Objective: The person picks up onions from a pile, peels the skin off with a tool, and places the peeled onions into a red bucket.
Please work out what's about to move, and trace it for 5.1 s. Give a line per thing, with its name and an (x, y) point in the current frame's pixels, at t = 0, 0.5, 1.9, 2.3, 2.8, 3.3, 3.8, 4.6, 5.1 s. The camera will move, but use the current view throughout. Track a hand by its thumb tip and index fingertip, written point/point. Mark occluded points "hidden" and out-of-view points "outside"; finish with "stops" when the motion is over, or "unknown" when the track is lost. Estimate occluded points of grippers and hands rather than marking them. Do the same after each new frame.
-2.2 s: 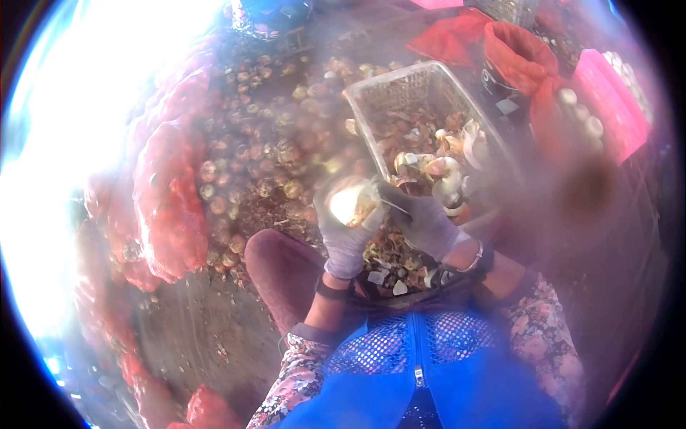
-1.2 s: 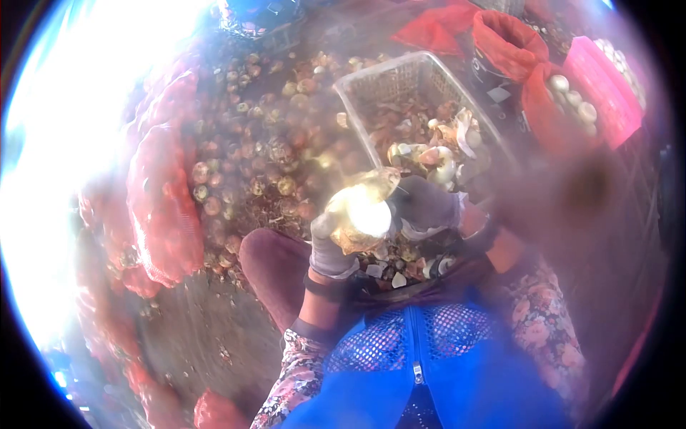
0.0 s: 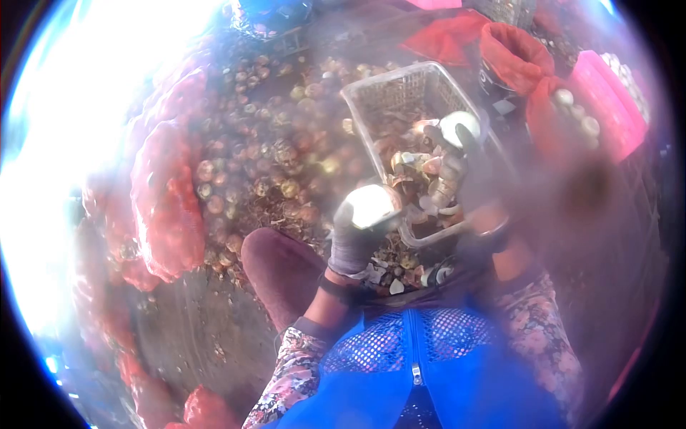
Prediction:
small curved peeling knife: (415, 183) (380, 210) (400, 163) (393, 181) (430, 143) (435, 138) (401, 206) (436, 193) (430, 190)
yellowish onion: (372, 206) (362, 201) (364, 205) (357, 191) (358, 202) (352, 201) (372, 200) (385, 195) (386, 199)
left hand: (342, 202)/(381, 187) (354, 208)/(374, 186) (388, 224)/(338, 171) (350, 203)/(341, 171) (356, 215)/(361, 178) (344, 205)/(365, 181) (386, 205)/(365, 180) (391, 191)/(385, 172) (383, 199)/(390, 172)
right hand: (463, 155)/(438, 138) (391, 206)/(379, 171) (395, 198)/(381, 184) (396, 190)/(385, 168) (406, 183)/(403, 164) (411, 162)/(408, 139) (393, 217)/(383, 179) (434, 192)/(421, 166) (449, 167)/(449, 140)

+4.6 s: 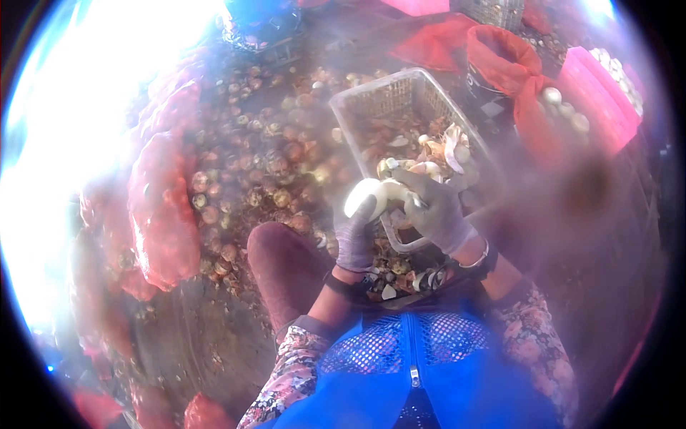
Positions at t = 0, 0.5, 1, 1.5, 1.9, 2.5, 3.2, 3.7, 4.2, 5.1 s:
small curved peeling knife: (416, 197) (409, 194) (403, 191) (392, 223) (396, 221) hidden hidden (452, 105) (351, 180) (330, 169)
yellowish onion: (366, 201) (368, 203) (372, 205) (362, 218) (367, 228) (375, 232) (449, 149) hidden hidden (566, 116)
left hand: (370, 196)/(366, 179) (360, 205)/(369, 179) (390, 214)/(346, 179) (375, 233)/(345, 191) (353, 231)/(369, 206) (353, 232)/(388, 212) (398, 231)/(395, 182) (229, 206)/(253, 165) (215, 212)/(231, 186) (241, 208)/(258, 192)
right hand: (414, 196)/(399, 171) (427, 171)/(427, 144) (393, 211)/(382, 181) (387, 220)/(374, 205) (386, 211)/(372, 192) (430, 166)/(427, 151) (492, 146)/(466, 156) (427, 111)/(417, 106) (334, 186)/(338, 187) (321, 213)/(321, 208)

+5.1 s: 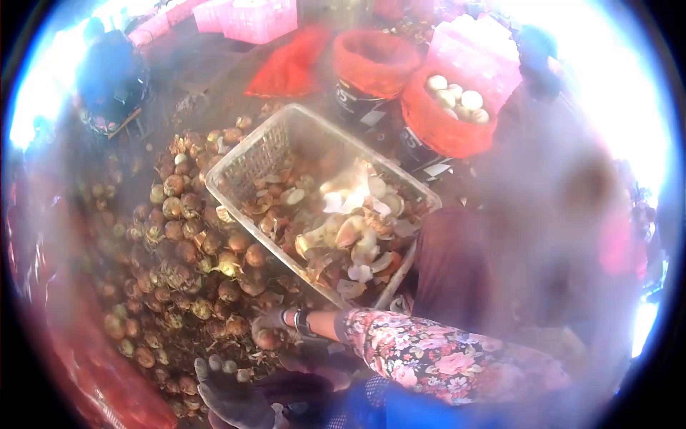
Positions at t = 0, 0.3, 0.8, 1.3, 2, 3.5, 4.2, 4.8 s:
small curved peeling knife: (252, 292) (244, 302) (322, 315) (342, 318) (336, 314) (386, 271) (388, 235) (367, 315)
reddish onion: (268, 337) (238, 333) (315, 385) (316, 359) (327, 358) (346, 354) (302, 358) (325, 346)
left hand: (202, 386)/(202, 359) (244, 378)/(209, 360) (341, 414)/(284, 341) (352, 370)/(272, 331) (342, 371)/(300, 328) (304, 364)/(338, 317) (262, 389)/(286, 326) (366, 343)/(286, 319)
right hand: (256, 318)/(251, 311) (243, 342)/(226, 335) (333, 345)/(305, 329) (346, 327)/(316, 309) (347, 324)/(312, 300) (374, 326)/(360, 322) (373, 278)/(355, 269) (359, 332)/(333, 311)

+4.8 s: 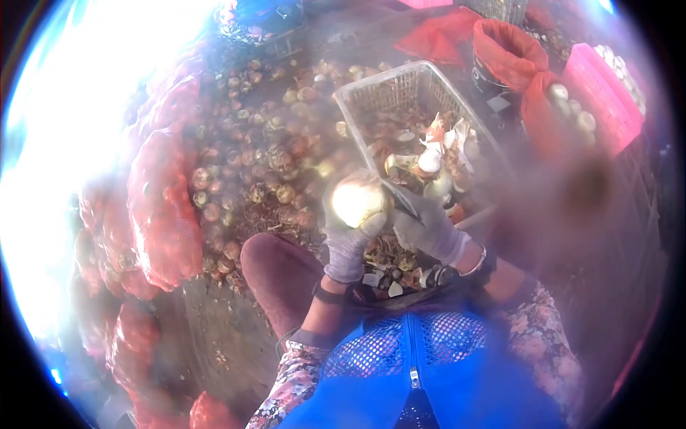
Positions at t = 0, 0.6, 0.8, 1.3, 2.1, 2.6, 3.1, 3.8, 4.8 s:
small curved peeling knife: (403, 201) (388, 214) (387, 213) (395, 217) (412, 226) hidden hidden hidden hidden
reddish onion: (359, 202) (363, 209) (370, 214) (364, 226) (388, 234) (389, 225) (371, 216) (373, 204) (376, 215)
left hand: (388, 214)/(345, 171) (394, 219)/(341, 187) (400, 225)/(353, 187) (337, 229)/(369, 200) (359, 214)/(403, 216) (387, 241)/(390, 196) (374, 226)/(374, 193) (385, 213)/(361, 185) (402, 233)/(359, 186)
right hand: (390, 210)/(381, 184) (388, 219)/(379, 184) (388, 214)/(378, 188) (383, 221)/(362, 200) (407, 227)/(391, 217) (430, 178)/(426, 167) (396, 211)/(385, 184) (401, 202)/(396, 179) (393, 215)/(381, 184)

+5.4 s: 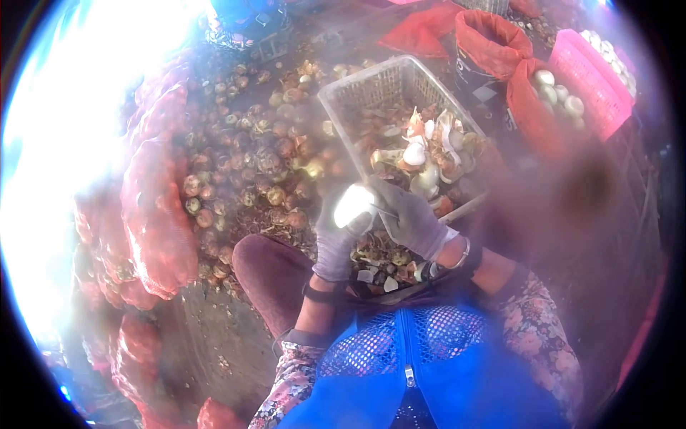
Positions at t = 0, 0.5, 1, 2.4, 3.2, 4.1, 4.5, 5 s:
small curved peeling knife: (384, 211) (379, 212) (374, 214) (397, 176) (410, 167) (381, 194) (390, 185) (389, 184)
reddish onion: (356, 206) (360, 209) (352, 208) (370, 218) (349, 206) (350, 206) (356, 210) (351, 202)
left hand: (366, 212)/(352, 187) (369, 217)/(354, 188) (356, 214)/(352, 185) (385, 236)/(364, 186) (346, 208)/(357, 188) (363, 212)/(345, 188) (373, 213)/(348, 190) (346, 201)/(341, 189)
right hand: (383, 207)/(372, 179) (379, 201)/(368, 181) (381, 207)/(367, 177) (395, 206)/(381, 191) (392, 213)/(384, 214) (372, 217)/(360, 189) (384, 216)/(367, 190) (384, 208)/(369, 175)

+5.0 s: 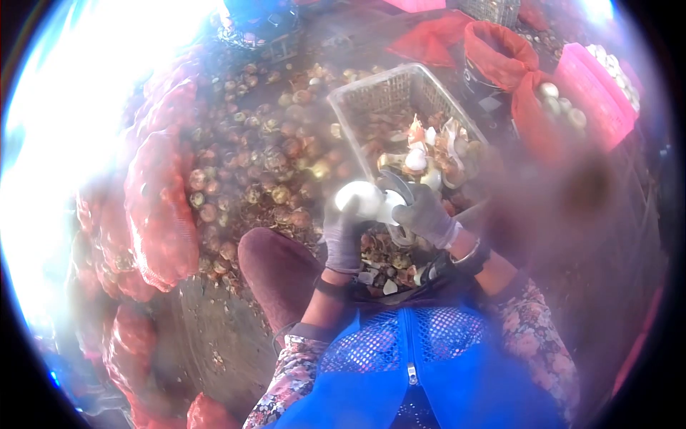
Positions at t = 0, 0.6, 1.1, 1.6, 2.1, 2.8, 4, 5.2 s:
small curved peeling knife: (398, 184) (393, 188) (388, 191) (424, 160) (420, 200) (525, 112) (342, 175) hidden
reddish onion: (359, 201) (355, 200) (364, 207) (353, 203) (380, 199) (587, 126) hidden hidden
left hand: (356, 199)/(350, 189) (352, 199)/(356, 185) (375, 208)/(358, 190) (371, 207)/(372, 187) (377, 208)/(371, 187) (325, 200)/(361, 178) (213, 223)/(236, 192) (253, 203)/(268, 191)
right hand: (392, 208)/(379, 175) (392, 195)/(391, 161) (380, 214)/(373, 182) (419, 188)/(413, 169) (377, 208)/(369, 181) (514, 98)/(503, 91) (322, 181)/(326, 183) (299, 193)/(306, 180)

